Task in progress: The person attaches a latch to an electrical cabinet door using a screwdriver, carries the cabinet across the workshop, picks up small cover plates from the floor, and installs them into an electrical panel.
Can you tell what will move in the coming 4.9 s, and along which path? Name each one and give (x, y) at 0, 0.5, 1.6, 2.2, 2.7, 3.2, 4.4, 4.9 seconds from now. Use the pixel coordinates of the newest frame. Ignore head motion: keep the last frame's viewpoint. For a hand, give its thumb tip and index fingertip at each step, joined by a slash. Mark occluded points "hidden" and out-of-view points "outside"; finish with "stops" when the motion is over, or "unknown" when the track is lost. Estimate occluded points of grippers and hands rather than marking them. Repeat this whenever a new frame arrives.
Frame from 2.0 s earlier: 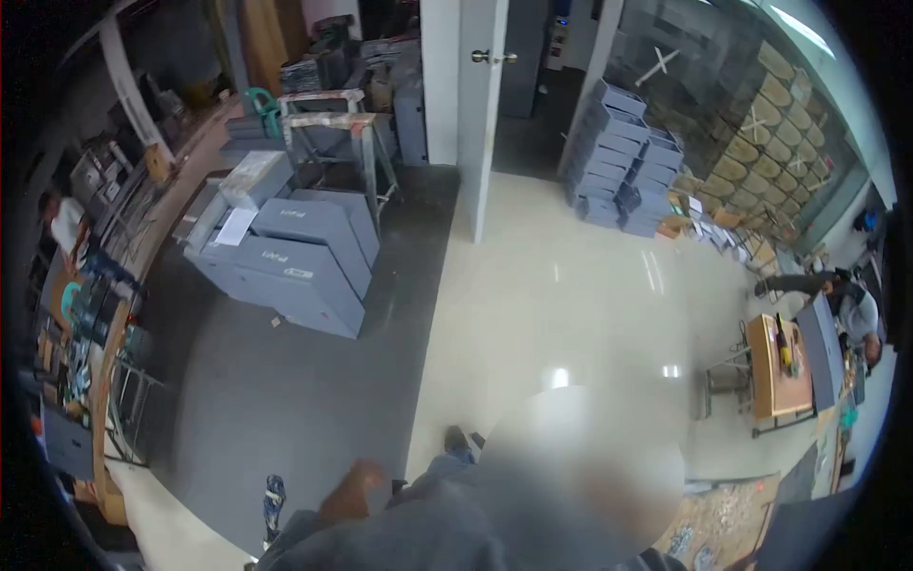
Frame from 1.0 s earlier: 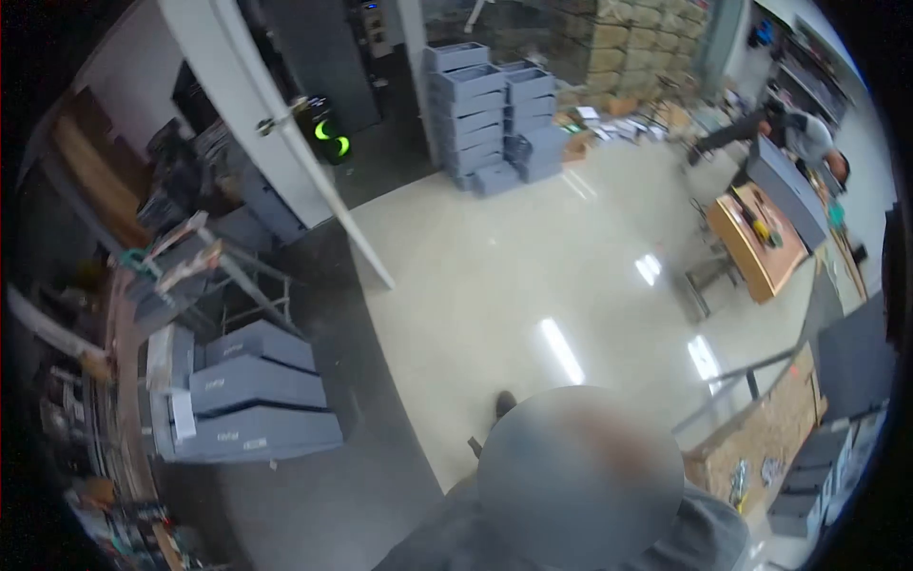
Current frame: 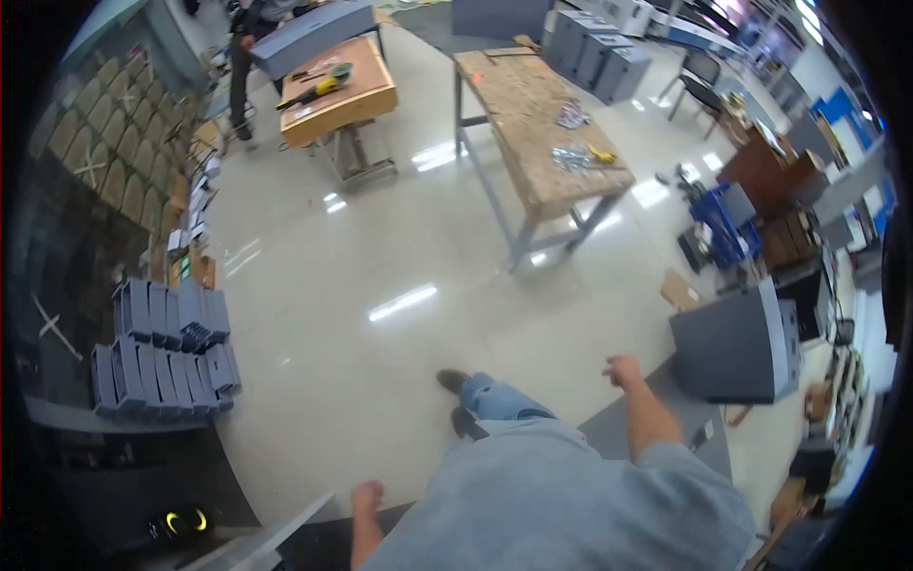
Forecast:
left hand: (374, 484)/(377, 483) (424, 435)/(429, 431) (558, 327)/(555, 325) (650, 235)/(650, 236) (647, 212)/(644, 213) (637, 183)/(633, 185) (559, 73)/(557, 77) (490, 38)/(489, 39)
right hand: (601, 376)/(603, 364) (599, 458)/(589, 453) (684, 374)/(678, 366) (702, 332)/(698, 328) (721, 283)/(716, 283) (709, 175)/(703, 176) (592, 37)/(588, 39) (555, 27)/(553, 32)

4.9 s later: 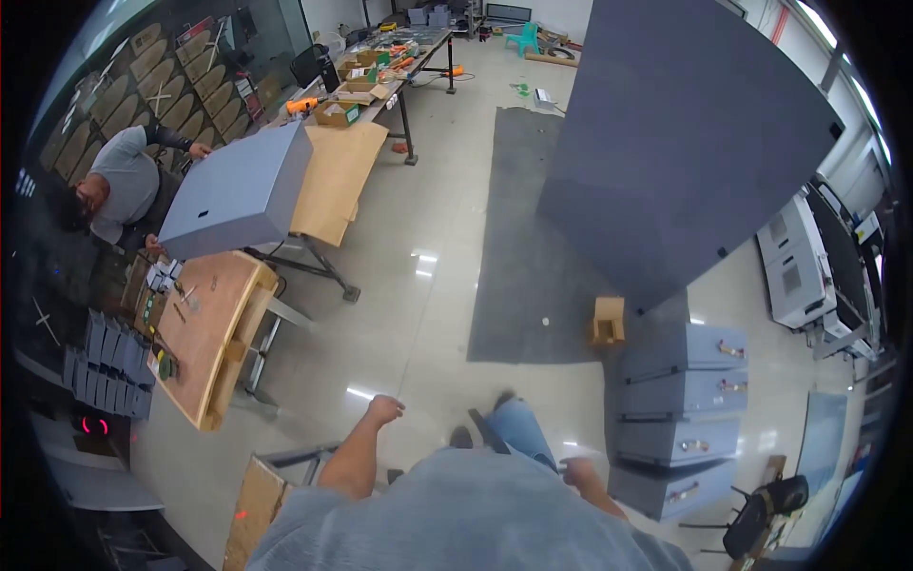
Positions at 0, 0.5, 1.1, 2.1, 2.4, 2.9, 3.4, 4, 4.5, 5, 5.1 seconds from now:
left hand: (401, 416)/(404, 410) (426, 322)/(424, 324) (411, 220)/(412, 222) (435, 95)/(435, 91) (443, 73)/(447, 81) (445, 44)/(449, 51) (455, 34)/(456, 41) (469, 25)/(469, 31) (474, 20)/(474, 26) (504, 26)/(509, 26) (514, 39)/(518, 40)
right hand: (567, 458)/(559, 458) (569, 302)/(573, 301) (538, 200)/(534, 204) (520, 76)/(521, 79) (520, 71)/(521, 74) (496, 34)/(498, 36) (501, 29)/(502, 30) (508, 22)/(512, 24) (513, 24)/(521, 26) (535, 58)/(537, 63) (538, 70)/(540, 75)

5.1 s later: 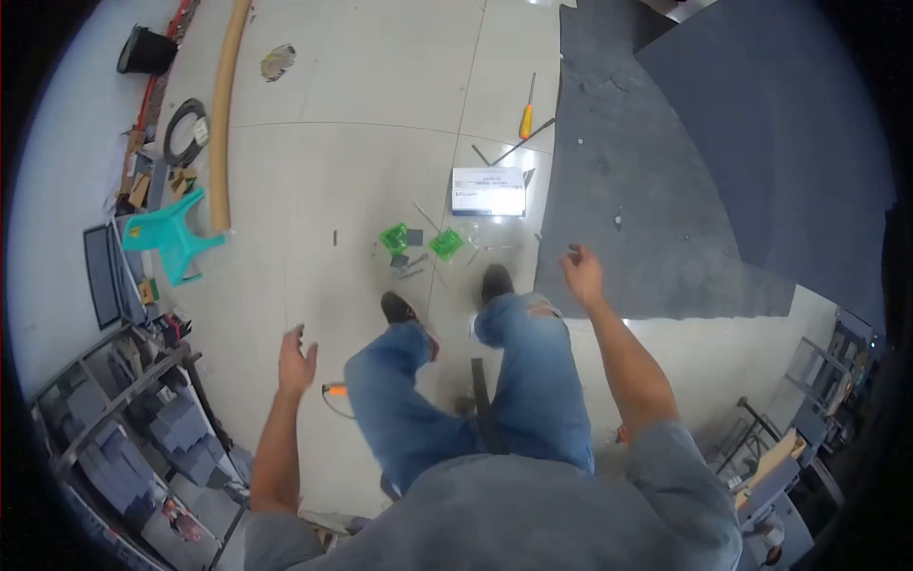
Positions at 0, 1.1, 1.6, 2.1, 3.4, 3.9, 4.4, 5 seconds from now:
yellow-handled screwdriver: (528, 111) (550, 154) (556, 163) (520, 157) (404, 268) (423, 257) (417, 235) (427, 231)
white and blue cardboard box: (488, 191) (506, 217) (477, 198) (378, 177) stops
small silver wrench: (414, 263) (414, 263) (414, 263) (414, 263) hidden (417, 266) (409, 236) (413, 236)
left hand: (313, 349)/(301, 328) (489, 223)/(484, 190) (453, 199)/(450, 182) (351, 189)/(346, 179) (360, 254)/(357, 251) (374, 246)/(371, 242) (368, 238)/(372, 237) (386, 239)/(384, 238)
right hand: (565, 258)/(574, 248) (541, 148)/(545, 149) (546, 157)/(548, 157) (511, 153)/(522, 153) (405, 272)/(405, 266) (419, 259)/(421, 256) (417, 242)/(423, 230) (425, 239)/(435, 233)

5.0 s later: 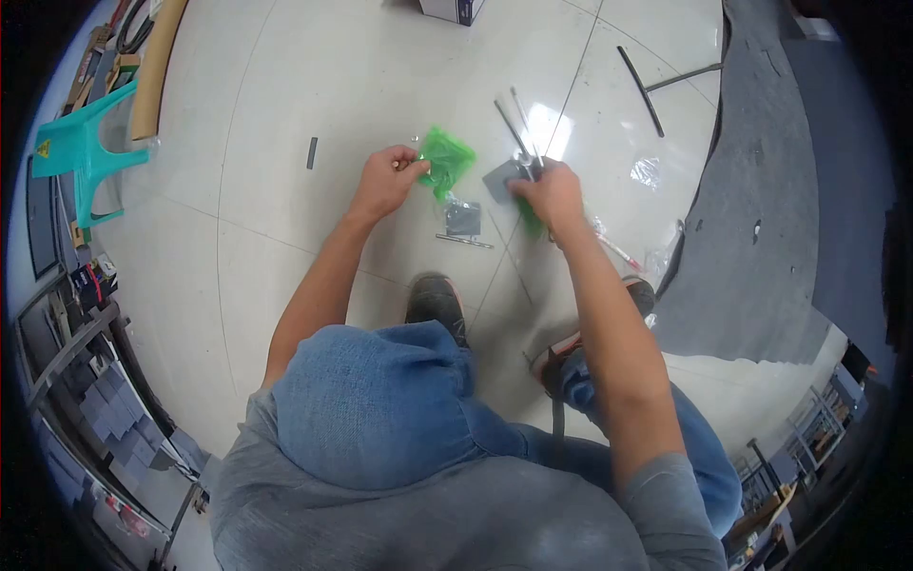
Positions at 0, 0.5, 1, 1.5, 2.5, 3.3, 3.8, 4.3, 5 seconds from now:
yellow-handled screwdriver: (538, 164) (564, 189) stops
green plastic bag: (445, 160) (462, 162) (456, 223) (434, 172) (405, 181) (405, 181) (405, 181) (405, 181) hidden
small silver wrench: (526, 164) (561, 180) (561, 180) (561, 180) (561, 180) (561, 180) (561, 180) (561, 180) hidden
gray square cover plates: (504, 180) (507, 177) (512, 173) (511, 175) (508, 177) (498, 224) (459, 220) (486, 251) hidden
gray cover plate in clear wrap: (462, 217) (462, 217) (462, 217) (462, 217) (470, 219) (455, 221) (456, 221) (471, 235) hidden
left hand: (426, 166)/(420, 164) (438, 169)/(439, 176) (450, 194)/(457, 213) (411, 140)/(427, 149) (464, 232)/(464, 209) (433, 199)/(437, 189) (423, 188)/(441, 181) (438, 200)/(437, 180) unknown
right hand: (515, 183)/(534, 175) (487, 182)/(493, 171) (468, 192)/(464, 202) (470, 167)/(475, 162) (513, 176)/(535, 169) (509, 224)/(507, 215) (451, 244)/(482, 215) (479, 245)/(491, 239) unknown

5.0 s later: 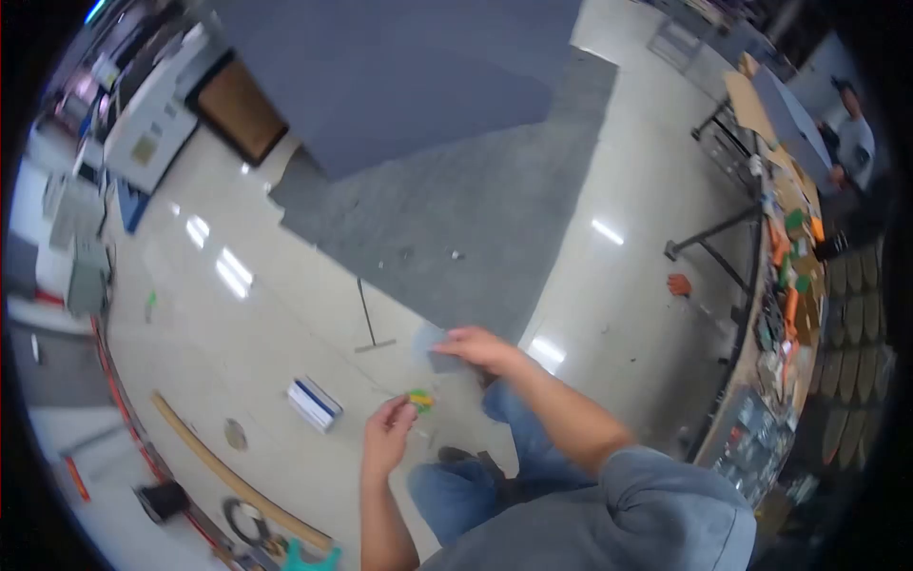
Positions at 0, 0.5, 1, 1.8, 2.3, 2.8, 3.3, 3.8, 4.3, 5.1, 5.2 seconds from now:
gray square cover plates: (442, 351) (733, 230) (719, 35) outside outside outside outside outside outside outside outside
left hand: (410, 409)/(408, 399) (715, 202)/(707, 200) (714, 16)/(713, 26) outside outside outside outside outside outside outside outside
right hand: (436, 348)/(438, 353) (733, 222)/(716, 225) (717, 33)/(711, 39) outside outside outside outside outside outside outside outside

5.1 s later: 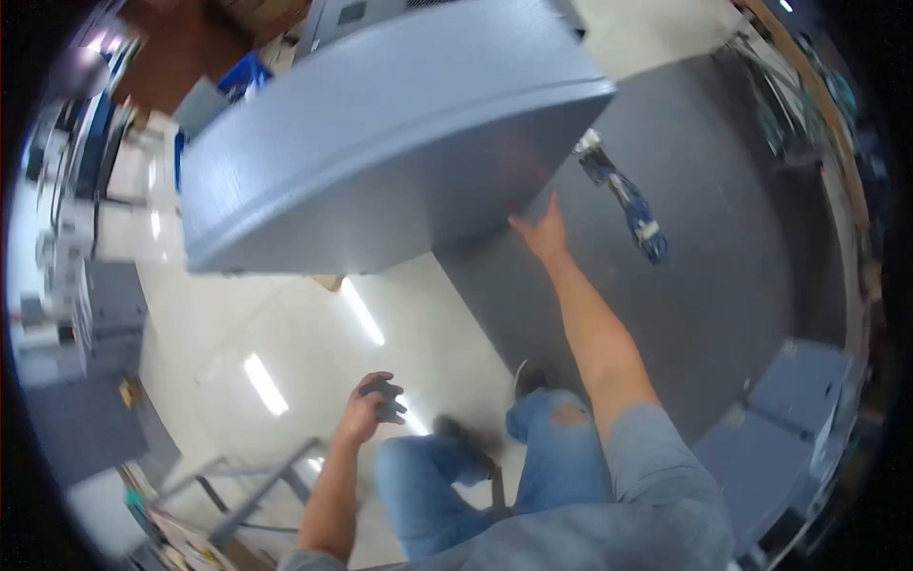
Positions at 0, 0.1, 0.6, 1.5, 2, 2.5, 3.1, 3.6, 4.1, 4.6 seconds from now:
gray square cover plates: (384, 401) (400, 390) (402, 376) (494, 491) (362, 560) (305, 554) (331, 560) (425, 535) (447, 417) (444, 329)
gray outer cabinet door: (421, 193) (421, 193) (397, 187) (419, 333) (329, 438) (295, 411) (314, 433) stops
gray inner panel door with cutouts: hidden hidden hidden (423, 268) (423, 268) (423, 268) (418, 253) (416, 371) (334, 422) (334, 422)
left hand: (383, 399)/(390, 374) (400, 391)/(402, 370) (406, 381)/(401, 359) (524, 474)/(486, 499) (349, 540)/(341, 562) (293, 541)/(282, 549) (320, 556)/(306, 563) (440, 528)/(416, 515) (458, 414)/(455, 398) (442, 327)/(447, 316)
right hand: (513, 218)/(551, 191) (506, 211)/(534, 185) (511, 208)/(529, 193) (499, 433)/(502, 403) (433, 343)/(432, 322) (490, 184)/(492, 182) (495, 191)/(493, 189) (453, 397)/(454, 376) (440, 376)/(425, 363) (456, 325)/(451, 310)

